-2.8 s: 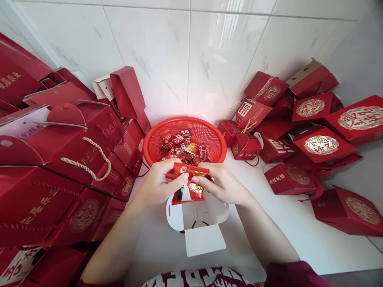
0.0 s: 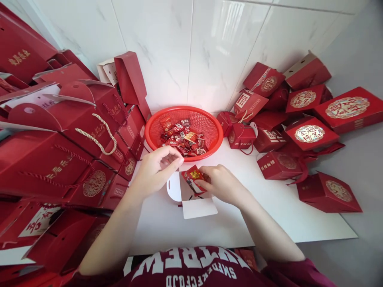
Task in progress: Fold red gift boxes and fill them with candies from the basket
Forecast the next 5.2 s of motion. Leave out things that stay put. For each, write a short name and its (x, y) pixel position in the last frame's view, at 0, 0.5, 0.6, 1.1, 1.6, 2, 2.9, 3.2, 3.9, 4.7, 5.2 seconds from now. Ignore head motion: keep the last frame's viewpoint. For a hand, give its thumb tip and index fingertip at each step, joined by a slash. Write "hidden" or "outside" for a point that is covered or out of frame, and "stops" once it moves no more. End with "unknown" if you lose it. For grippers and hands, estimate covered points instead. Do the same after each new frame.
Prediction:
red gift box with double-happiness label: (193, 188) (193, 188) (193, 188) (195, 191) (202, 192) (205, 187) (202, 188) (203, 188) (194, 188) stops
red and gold snack packet: (195, 179) (192, 185) (191, 187) (194, 190) (197, 195) (186, 190) stops
red candy packet with white lettering: hidden hidden hidden hidden hidden hidden (199, 142) (201, 139) (201, 134) (198, 184) (199, 190)
left hand: (182, 159)/(181, 161) (167, 190)/(166, 189) (177, 202)/(173, 186) (197, 209)/(194, 176) (206, 208)/(209, 179) (198, 205)/(200, 175) (195, 206)/(201, 176) (197, 207)/(201, 175) (190, 206)/(196, 176) (187, 204)/(193, 175) (186, 201)/(193, 176)
right hand: (198, 179)/(203, 181) (198, 182)/(194, 176) (197, 179)/(192, 178) (201, 183)/(196, 184) (195, 190)/(199, 195) (203, 141)/(202, 144) (195, 142)/(198, 140) (199, 144)/(201, 140) (202, 133)/(202, 144) (202, 172)/(199, 177) (204, 178)/(204, 184)

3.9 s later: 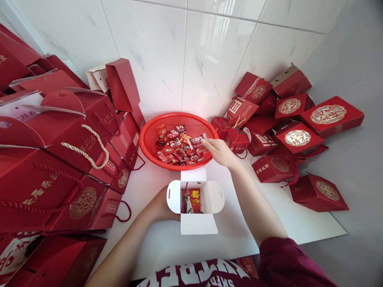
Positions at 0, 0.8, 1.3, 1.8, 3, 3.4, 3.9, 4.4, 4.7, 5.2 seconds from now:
red candy packet with white lettering: (199, 142) (199, 197) (200, 203) (197, 199) stops
red and white patterned candy: hidden hidden hidden hidden hidden hidden (185, 145) (185, 143) (185, 149) (195, 178)
left hand: (192, 219)/(196, 186) (188, 216)/(192, 184) (187, 214)/(192, 186) (190, 215)/(197, 186) (186, 219)/(193, 187) (187, 218)/(194, 188) (187, 218)/(193, 187) (189, 222)/(194, 189) (189, 219)/(193, 186) (193, 217)/(195, 188)
right hand: (201, 141)/(200, 152) (202, 181)/(200, 187) (205, 188)/(205, 194) (209, 186)/(207, 194) (193, 151)/(183, 147) (196, 161)/(185, 146) (188, 153)/(185, 152) (183, 143)/(185, 143) (188, 146)/(183, 138) (201, 178)/(197, 175)

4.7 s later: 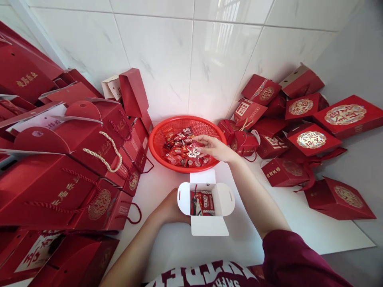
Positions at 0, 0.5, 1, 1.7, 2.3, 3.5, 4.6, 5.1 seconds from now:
red gift box with double-happiness label: (205, 201) (205, 203) (205, 203) (205, 204) (209, 207) (205, 201) outside outside
red and white patterned candy: (194, 151) (204, 181) (201, 201) (204, 202) (204, 202) hidden hidden hidden
left hand: (199, 223)/(202, 189) (202, 220)/(204, 191) (202, 220)/(204, 187) (202, 230)/(203, 183) (211, 245)/(203, 187) (191, 202)/(198, 184) unknown
right hand: (197, 149)/(191, 141) (210, 181)/(206, 178) (203, 187)/(197, 194) (238, 192)/(234, 190) (225, 207)/(222, 190) (219, 222)/(223, 195) (218, 207)/(209, 204) (222, 203)/(214, 201)

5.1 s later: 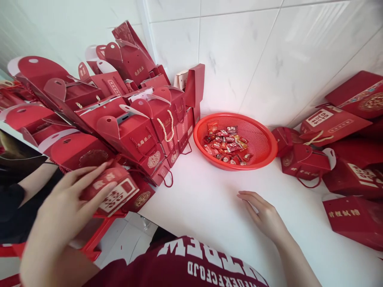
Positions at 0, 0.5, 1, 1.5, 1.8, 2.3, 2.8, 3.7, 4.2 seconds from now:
red gift box with double-happiness label: (111, 190) (118, 183) (113, 176) (135, 171) stops
red gift box with gold emblem: (305, 162) (305, 162) (305, 162) (305, 162) (305, 162) (303, 156) (254, 203) (234, 197) (233, 203)
right hand: (247, 203)/(239, 197) (248, 203)/(240, 197) (247, 201)/(238, 198) (245, 196)/(236, 193) (292, 171)/(284, 168) (329, 151)/(320, 151) (278, 188)/(272, 190) (250, 196)/(254, 199) (255, 185)/(251, 185)

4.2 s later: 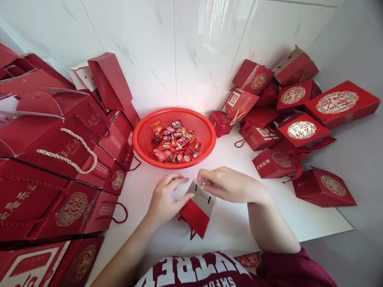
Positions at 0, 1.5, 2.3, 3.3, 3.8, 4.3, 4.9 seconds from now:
red gift box with gold emblem: (197, 209) (191, 213) (189, 199) (188, 202) (190, 195) (189, 189) (192, 189)
left hand: (191, 193)/(188, 180) (180, 194)/(186, 192) (173, 184)/(177, 183) (178, 184)/(186, 180) (193, 219)/(192, 178) (191, 211)/(180, 169) (193, 210)/(186, 176)
right hand: (207, 186)/(205, 188) (197, 190)/(203, 198) (199, 190)/(204, 187) (198, 230)/(187, 175) (195, 213)/(191, 170) (194, 214)/(200, 167) (196, 210)/(196, 173)

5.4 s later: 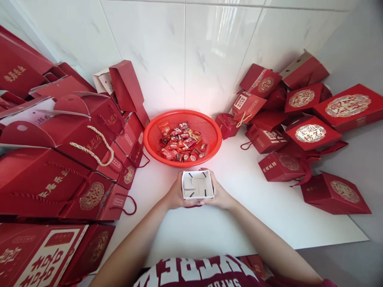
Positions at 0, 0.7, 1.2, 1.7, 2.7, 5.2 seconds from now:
small red candy with round logo: hidden hidden hidden (178, 157) (197, 183) (188, 189)
left hand: (198, 204)/(191, 173) (193, 200)/(187, 167) (192, 199)/(186, 166) (192, 199)/(187, 166) (199, 201)/(190, 171) (196, 205)/(192, 173)
right hand: (199, 205)/(200, 170) (202, 150)/(194, 154) (185, 164)/(178, 155) (180, 161)/(175, 162) (198, 178)/(196, 184) (192, 144)/(189, 148)

